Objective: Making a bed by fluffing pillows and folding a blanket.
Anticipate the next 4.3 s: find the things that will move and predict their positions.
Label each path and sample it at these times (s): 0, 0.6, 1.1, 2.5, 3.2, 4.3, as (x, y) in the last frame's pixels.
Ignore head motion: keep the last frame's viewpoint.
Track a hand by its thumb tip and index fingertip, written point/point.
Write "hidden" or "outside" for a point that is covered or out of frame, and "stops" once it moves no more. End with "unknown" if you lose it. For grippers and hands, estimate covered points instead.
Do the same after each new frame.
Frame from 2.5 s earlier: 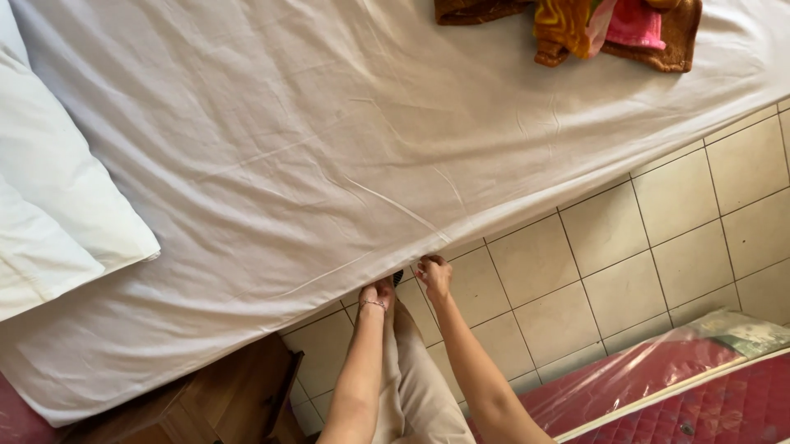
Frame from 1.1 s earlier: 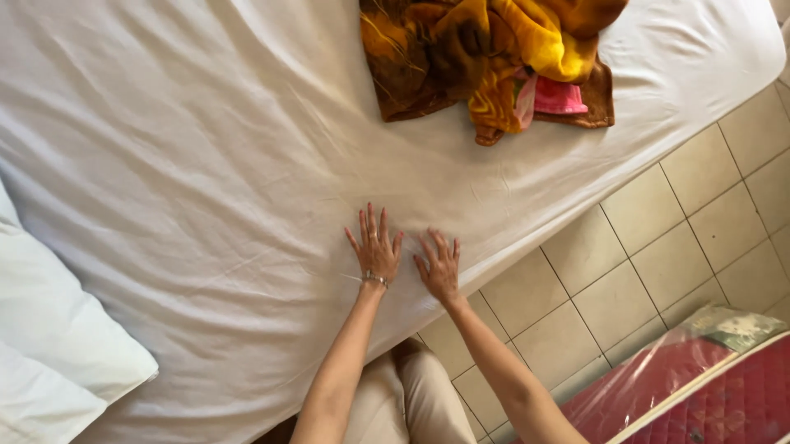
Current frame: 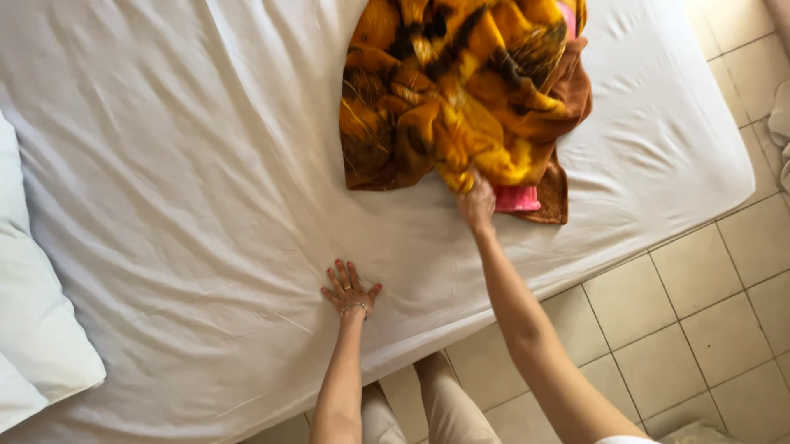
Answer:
colorful bird-print fleece blanket: (463, 89) (445, 249) (449, 298) outside outside outside
left hand: (379, 281)/(347, 260) (386, 316)/(399, 313) outside/(347, 434) (301, 417)/(204, 367) unknown
right hand: (463, 182)/(473, 161) (444, 384)/(427, 364) (448, 296)/(455, 278) unknown

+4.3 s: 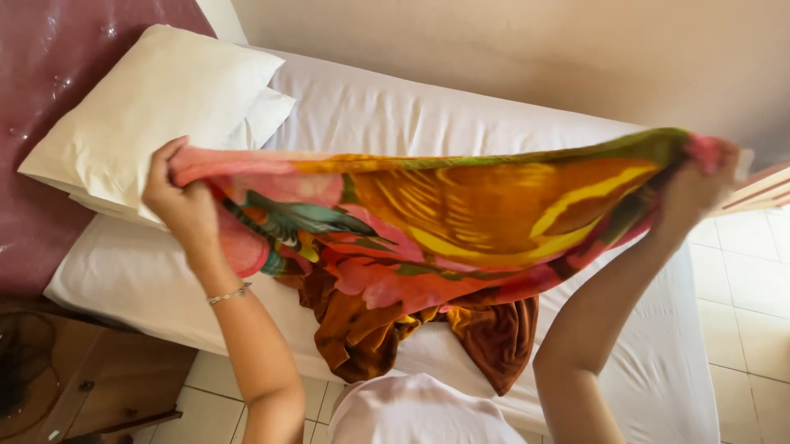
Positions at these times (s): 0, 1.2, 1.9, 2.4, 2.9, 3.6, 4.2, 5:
colorful bird-print fleece blanket: (413, 247) (406, 269) (405, 271) (405, 271) (417, 268) (403, 278) (395, 267) (402, 259)
left hand: (192, 176)/(188, 144) (393, 250)/(399, 217) (406, 263)/(412, 232) (350, 244)/(350, 238) (409, 205)/(405, 196) (413, 148)/(421, 147) (381, 170)/(395, 160) (342, 158)/(348, 141)
right hand: (682, 164)/(696, 153) (407, 243)/(403, 234) (408, 250)/(411, 243) (418, 262)/(417, 257) (419, 218)/(425, 198) (409, 189)/(413, 187) (403, 239)/(409, 222) (397, 299)/(398, 295)

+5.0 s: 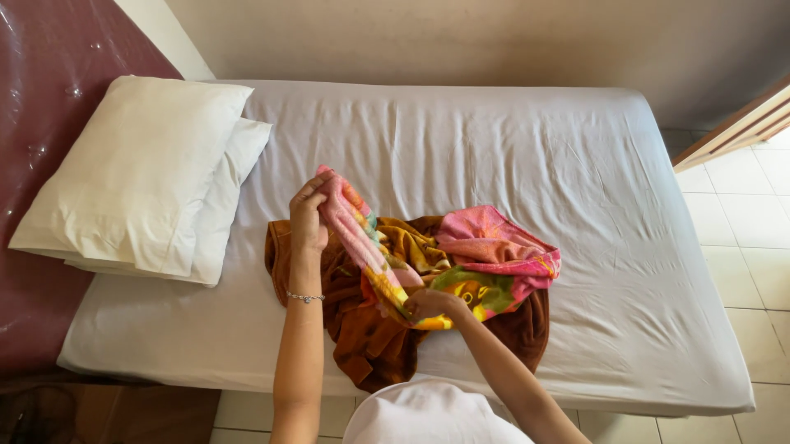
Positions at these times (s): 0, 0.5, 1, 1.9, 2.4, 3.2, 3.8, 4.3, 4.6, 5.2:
colorful bird-print fleece blanket: (405, 277) (410, 289) (401, 270) (410, 285) (399, 273) (412, 282) (406, 280) (407, 291) stops
left hand: (326, 192)/(328, 174) (415, 252)/(415, 223) (305, 188)/(303, 177) (406, 218)/(408, 204) (300, 179)/(297, 169) (397, 197)/(403, 189) (345, 183)/(349, 161) (446, 254)/(451, 213) (414, 221)/(425, 200) (438, 249)/(427, 214)
right hand: (408, 316)/(409, 311) (409, 233)/(409, 226) (451, 249)/(455, 242) (420, 219)/(409, 198) (470, 235)/(467, 226) (445, 236)/(451, 229) (484, 240)/(476, 221) (448, 214)/(437, 182) (435, 219)/(437, 183) (452, 223)/(443, 198)

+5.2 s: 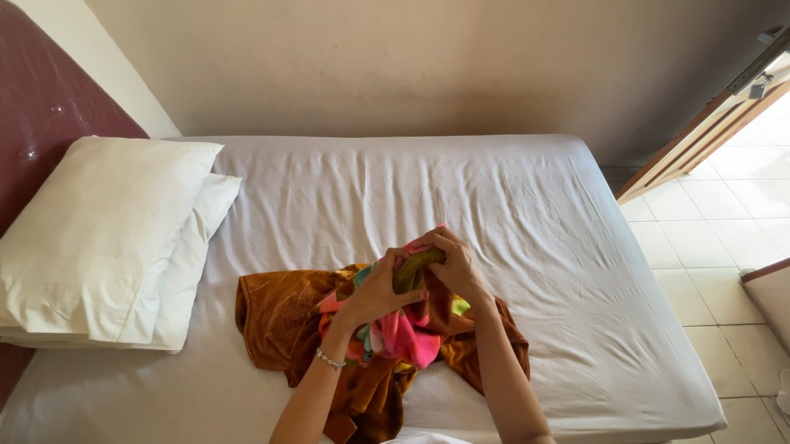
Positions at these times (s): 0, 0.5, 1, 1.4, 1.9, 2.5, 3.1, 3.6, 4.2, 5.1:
colorful bird-print fleece blanket: (395, 335) (396, 334) (397, 336) (399, 333) (399, 332) (398, 328) (406, 312) (397, 311) (400, 315) (402, 332)
left hand: (418, 290)/(406, 258) (413, 266)/(402, 255) (418, 271)/(411, 237) (403, 268)/(406, 244) (422, 245)/(416, 240) (430, 217)/(425, 226) (405, 171)/(409, 179) (354, 165)/(360, 177) (295, 193)/(298, 188) (433, 245)/(432, 207)
right hand: (430, 265)/(420, 241) (426, 269)/(418, 233) (419, 262)/(420, 253) (430, 254)/(426, 250) (434, 240)/(436, 231) (445, 233)/(447, 226) (416, 261)/(430, 235) (421, 324)/(426, 305) (442, 238)/(474, 233) (440, 232)/(439, 217)

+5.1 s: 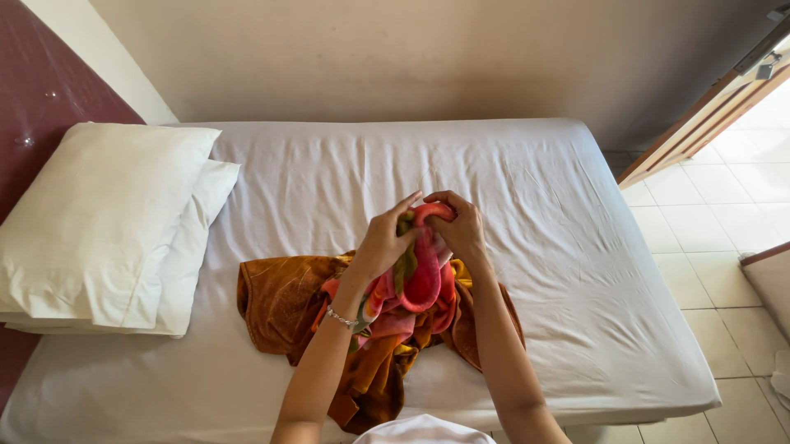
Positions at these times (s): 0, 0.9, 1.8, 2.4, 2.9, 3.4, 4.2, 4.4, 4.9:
colorful bird-print fleece blanket: (393, 318) (383, 283) (395, 308) (389, 304) (393, 270) (393, 288) (379, 295) stops
left hand: (423, 230)/(423, 190) (261, 171)/(256, 162) (422, 229)/(423, 209) (389, 201)/(392, 195) (283, 186)/(273, 159) (266, 203)/(265, 195) (343, 157)/(343, 149) (371, 155)/(379, 145) (375, 149)/(367, 143)
right hand: (431, 216)/(430, 200) (507, 250)/(508, 241) (448, 223)/(440, 211) (467, 213)/(457, 201) (606, 145)/(594, 133) (558, 201)/(568, 199) (422, 220)/(415, 208) (393, 192)/(395, 174) (380, 159)/(386, 147)

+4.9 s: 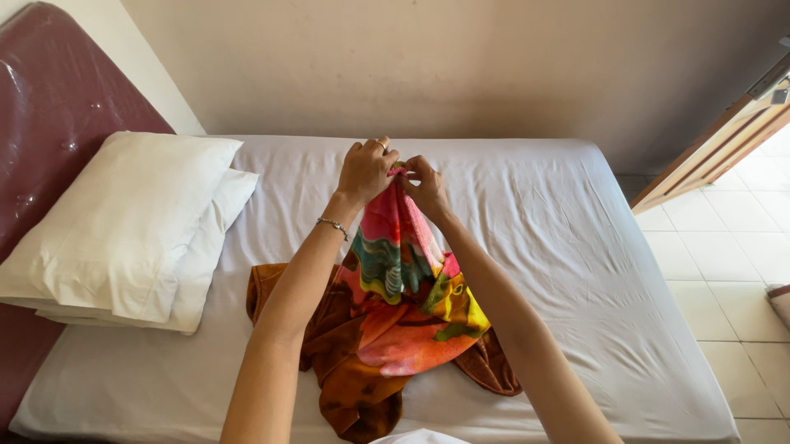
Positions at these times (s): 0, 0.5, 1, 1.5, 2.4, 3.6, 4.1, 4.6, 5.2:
colorful bird-print fleece blanket: (395, 306) (392, 303) (394, 306) (386, 289) (384, 282) (394, 291) (384, 276) (398, 271) (405, 274)
left hand: (397, 165)/(390, 159) (406, 174)/(400, 164) (397, 168)/(401, 166) (297, 113)/(304, 109) (188, 157)/(185, 147) (416, 162)/(406, 126) (429, 87)/(433, 75) (474, 74)/(442, 28) (456, 107)/(451, 100)
right hand: (401, 175)/(407, 164) (412, 181)/(408, 178) (405, 197)/(408, 191) (441, 237)/(453, 235) (534, 223)/(538, 218) (478, 120)/(465, 108) (439, 96)/(470, 60) (454, 96)/(489, 7) (472, 80)/(475, 61)

